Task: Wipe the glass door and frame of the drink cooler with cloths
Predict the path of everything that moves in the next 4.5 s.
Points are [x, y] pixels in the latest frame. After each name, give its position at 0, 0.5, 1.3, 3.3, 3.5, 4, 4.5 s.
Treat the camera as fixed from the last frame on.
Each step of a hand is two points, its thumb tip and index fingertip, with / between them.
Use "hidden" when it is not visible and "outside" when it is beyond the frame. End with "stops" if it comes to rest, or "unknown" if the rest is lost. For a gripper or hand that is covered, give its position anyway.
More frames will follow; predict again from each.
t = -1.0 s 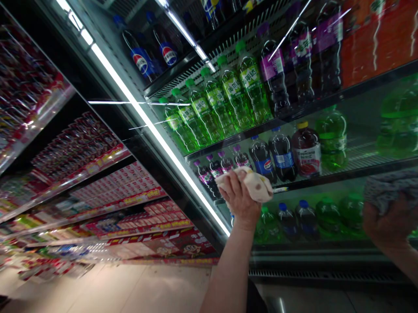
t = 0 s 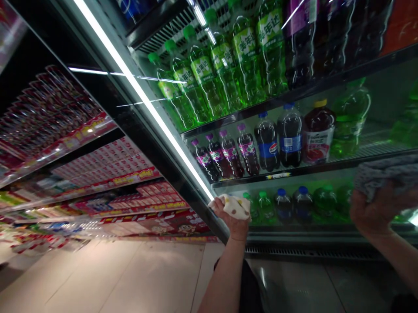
white spotted cloth: [233, 207] [234, 208] [234, 209] [234, 209] [234, 209] [234, 208] [247, 203]
gray cloth: [336, 192] [287, 204] [281, 213] hidden [396, 168] [286, 206] [295, 205]
left hand: [239, 206]/[225, 199] [241, 207]/[228, 198] [241, 209]/[228, 200] [242, 209]/[228, 199] [240, 209]/[227, 199] [241, 207]/[229, 198] [255, 203]/[239, 194]

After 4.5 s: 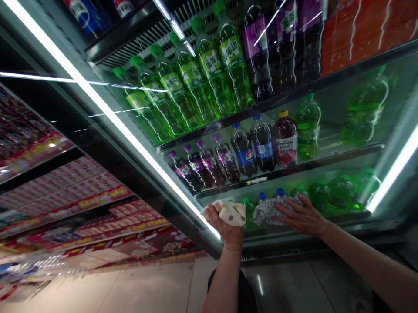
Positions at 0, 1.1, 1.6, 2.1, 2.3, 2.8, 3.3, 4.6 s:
white spotted cloth: [229, 213] hidden [183, 228] [226, 223] [246, 221] [246, 223] [245, 222] [244, 216]
gray cloth: [274, 210] [364, 166] [391, 175] [415, 183] [406, 164] [290, 186] [274, 205] hidden
right hand: [282, 219]/[273, 217] [330, 187]/[361, 173] unknown

